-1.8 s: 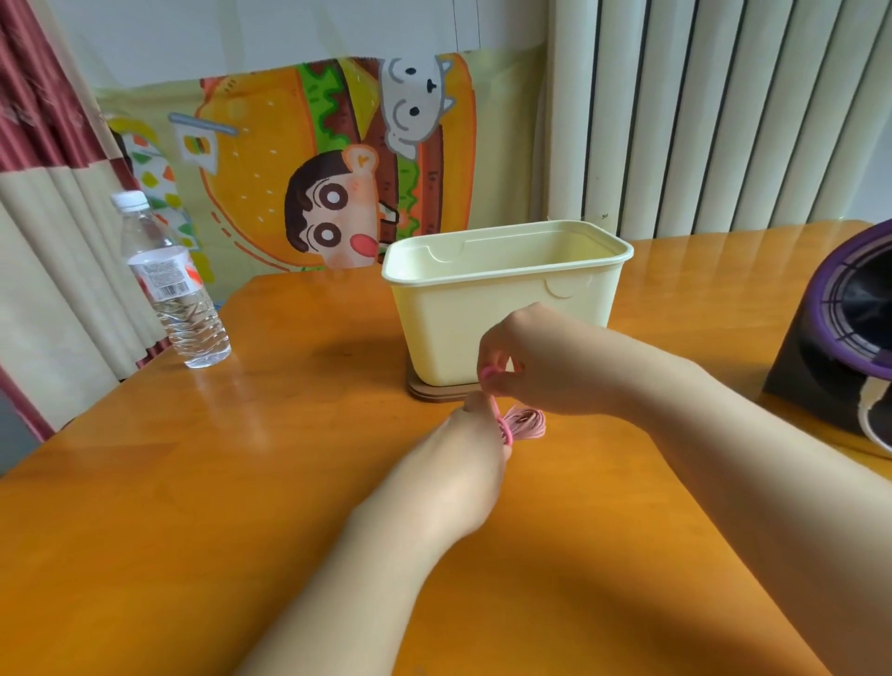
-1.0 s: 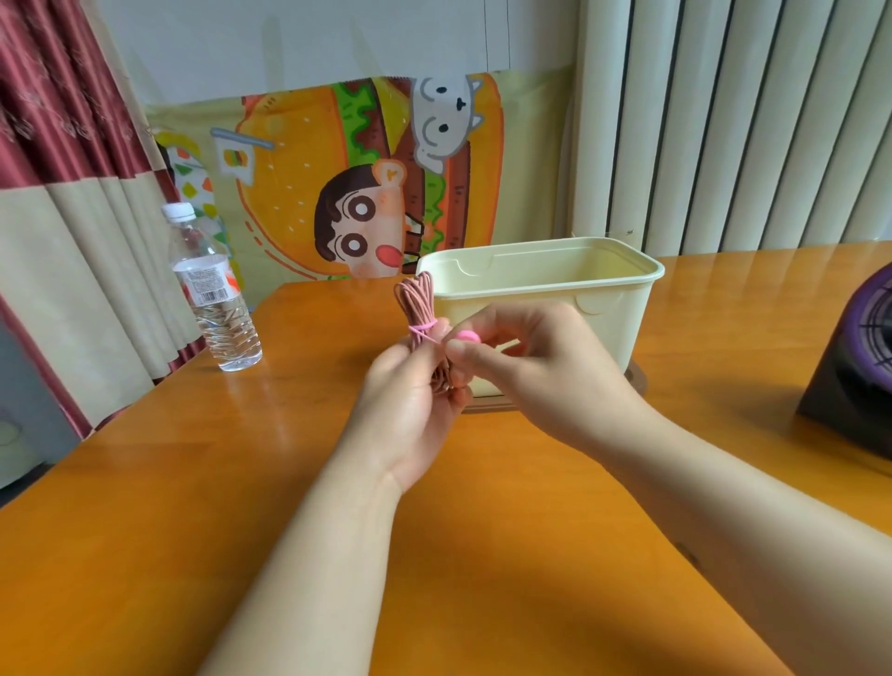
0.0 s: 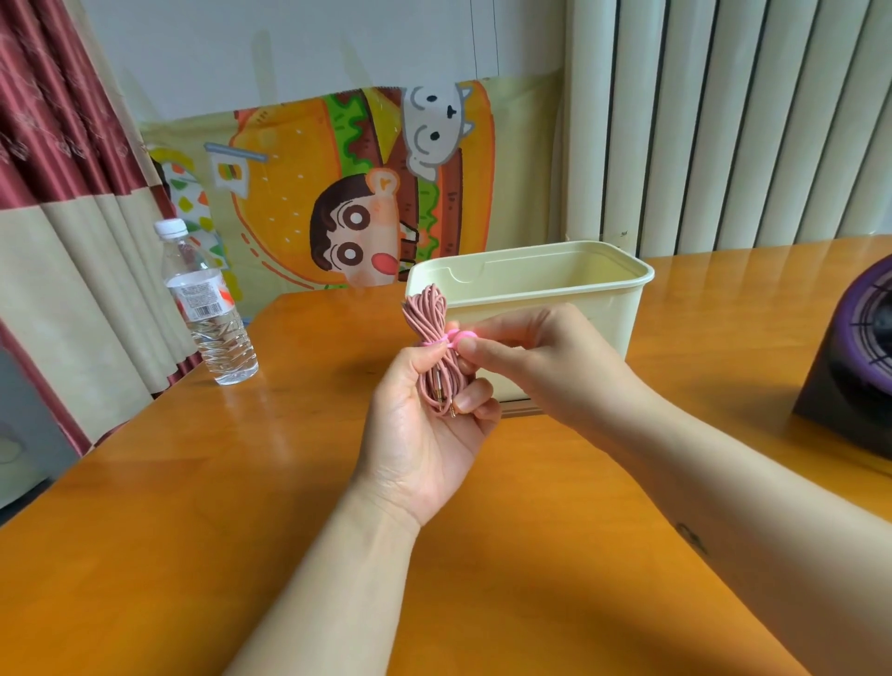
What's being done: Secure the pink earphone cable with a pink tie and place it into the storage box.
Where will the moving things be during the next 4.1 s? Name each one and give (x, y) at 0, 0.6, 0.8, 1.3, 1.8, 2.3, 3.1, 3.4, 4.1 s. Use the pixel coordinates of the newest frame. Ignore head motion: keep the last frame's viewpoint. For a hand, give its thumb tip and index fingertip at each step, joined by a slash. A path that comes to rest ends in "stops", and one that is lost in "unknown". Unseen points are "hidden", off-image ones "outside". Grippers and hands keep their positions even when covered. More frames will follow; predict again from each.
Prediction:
pink earphone cable: (438, 348) (449, 364) (448, 366) (438, 363) (449, 364) (457, 364) (463, 375) (463, 376) (475, 356)
pink silicone cable tie: (454, 339) (461, 351) (465, 347) (464, 339) (468, 336) (470, 331) (468, 354) (470, 356) (484, 346)
left hand: (454, 345)/(470, 332) (447, 328)/(466, 326) (447, 324)/(466, 327) (450, 321)/(462, 335) (465, 325)/(482, 325) (460, 329)/(480, 326) (465, 332)/(488, 348) (467, 339)/(486, 352) (487, 364)/(493, 325)
right hand: (459, 338)/(447, 351) (459, 352)/(448, 356) (466, 345)/(455, 354) (472, 331)/(464, 341) (465, 341)/(459, 339) (464, 338)/(479, 315) (480, 354)/(468, 348) (473, 360)/(466, 350) (479, 350)/(484, 348)

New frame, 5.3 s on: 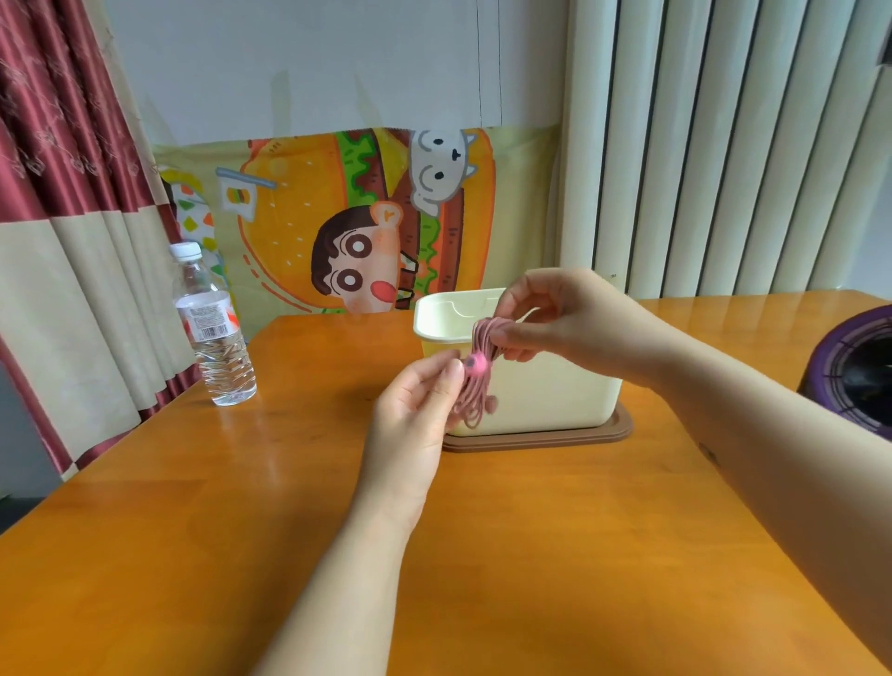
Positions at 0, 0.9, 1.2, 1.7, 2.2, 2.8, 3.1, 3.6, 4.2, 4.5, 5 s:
pink earphone cable: (477, 374) (487, 411) (504, 436) (503, 460) (498, 482) (525, 492) (541, 463) (526, 464) (484, 426) (506, 442) (485, 432)
pink silicone cable tie: (477, 364) (679, 583) (679, 583) (679, 583) (679, 583) (679, 583) (679, 583) (634, 617) (553, 417) (536, 395) (540, 425)
left hand: (464, 365)/(472, 351) (479, 418)/(490, 395) (488, 446)/(504, 406) (504, 417)/(559, 438) (558, 471)/(546, 478) (571, 487)/(571, 494) (548, 466)/(544, 474) (547, 462)/(556, 502) (525, 417)/(529, 442) (548, 443)/(551, 458) (521, 431)/(525, 443)
right hand: (486, 334)/(493, 326) (502, 387)/(511, 381) (521, 405)/(509, 400) (509, 418)/(503, 422) (520, 453)/(481, 429) (517, 457)/(531, 453) (532, 445)/(547, 441) (628, 642)/(606, 600) (569, 363)/(549, 368) (559, 341)/(541, 344) (562, 403)/(544, 415)

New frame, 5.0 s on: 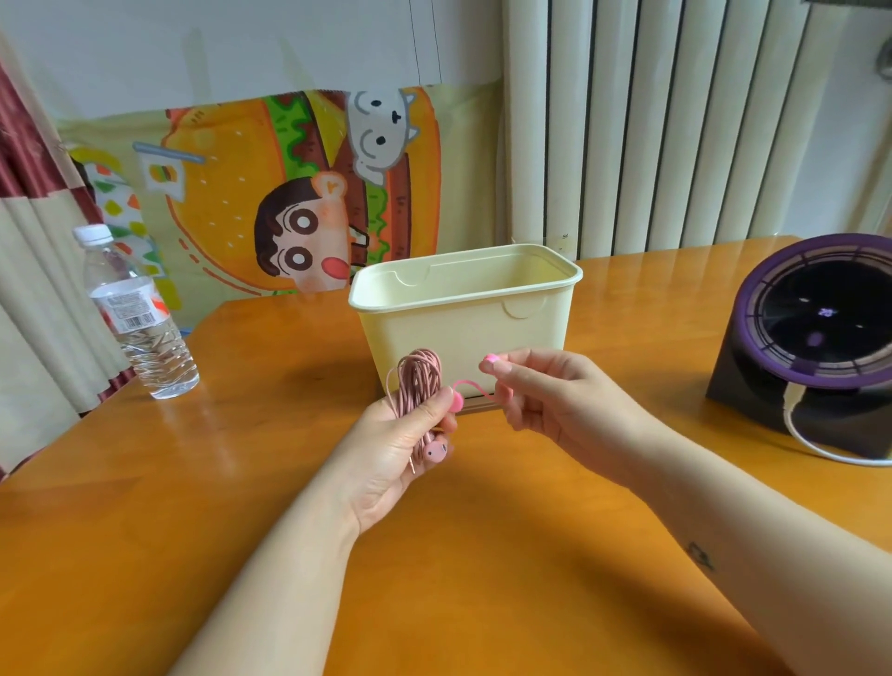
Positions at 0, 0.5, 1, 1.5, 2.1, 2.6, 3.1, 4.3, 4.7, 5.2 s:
pink earphone cable: (420, 399) (421, 395) (418, 386) (432, 389) (435, 391) (427, 393) (434, 396) (453, 440) (445, 403) (541, 503)
pink silicone cable tie: (474, 386) (494, 365) (483, 407) (470, 395) (468, 413) (469, 391) (472, 407) hidden (442, 402) (536, 479)
left hand: (455, 394)/(462, 406) (460, 397)/(473, 402) (453, 384)/(457, 383) (465, 382)/(467, 397) (465, 388)/(459, 420) (456, 391)/(467, 411) (457, 396)/(477, 417) (453, 407)/(490, 419) (439, 376)/(474, 387) (544, 480)/(553, 492)
right hand: (490, 362)/(477, 376) (533, 330)/(515, 331) (491, 367)/(480, 369) (476, 394)/(471, 398) (468, 403)/(468, 410) (482, 383)/(471, 363) (483, 391)/(483, 383) (474, 408)/(439, 401) (465, 438)/(470, 427) (530, 456)/(508, 440)

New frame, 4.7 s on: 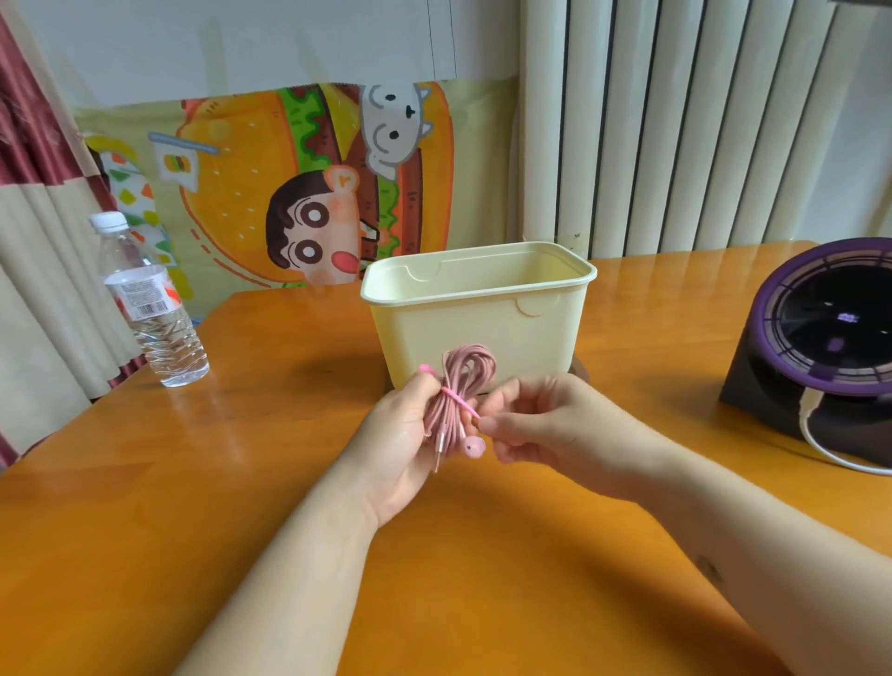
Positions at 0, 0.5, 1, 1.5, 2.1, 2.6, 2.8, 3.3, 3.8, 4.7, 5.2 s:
pink earphone cable: (456, 399) (552, 502) (509, 454) (506, 457) (508, 461) (508, 461) (508, 429) (507, 428) (475, 418) (472, 260) (469, 295)
pink silicone cable tie: (454, 397) (548, 476) (501, 426) (505, 433) (511, 439) (505, 433) (512, 420) (492, 395) (466, 399) (490, 241) hidden
left hand: (451, 371)/(485, 383) (555, 479)/(564, 490) (512, 422)/(505, 431) (516, 430)/(491, 437) (524, 441)/(500, 447) (519, 428)/(493, 441) (497, 403)/(494, 396) (522, 416)/(493, 392) (496, 406)/(475, 364) (411, 316)/(412, 285) (426, 321)/(424, 279)
right hand: (476, 434)/(482, 423) (542, 454)/(519, 437) (506, 411)/(498, 403) (507, 405)/(476, 405) (508, 426)/(486, 417) (494, 419)/(485, 418) (504, 388)/(497, 398) (488, 384)/(486, 392) (496, 408)/(489, 407) (517, 259)/(520, 252) (496, 283)/(488, 285)

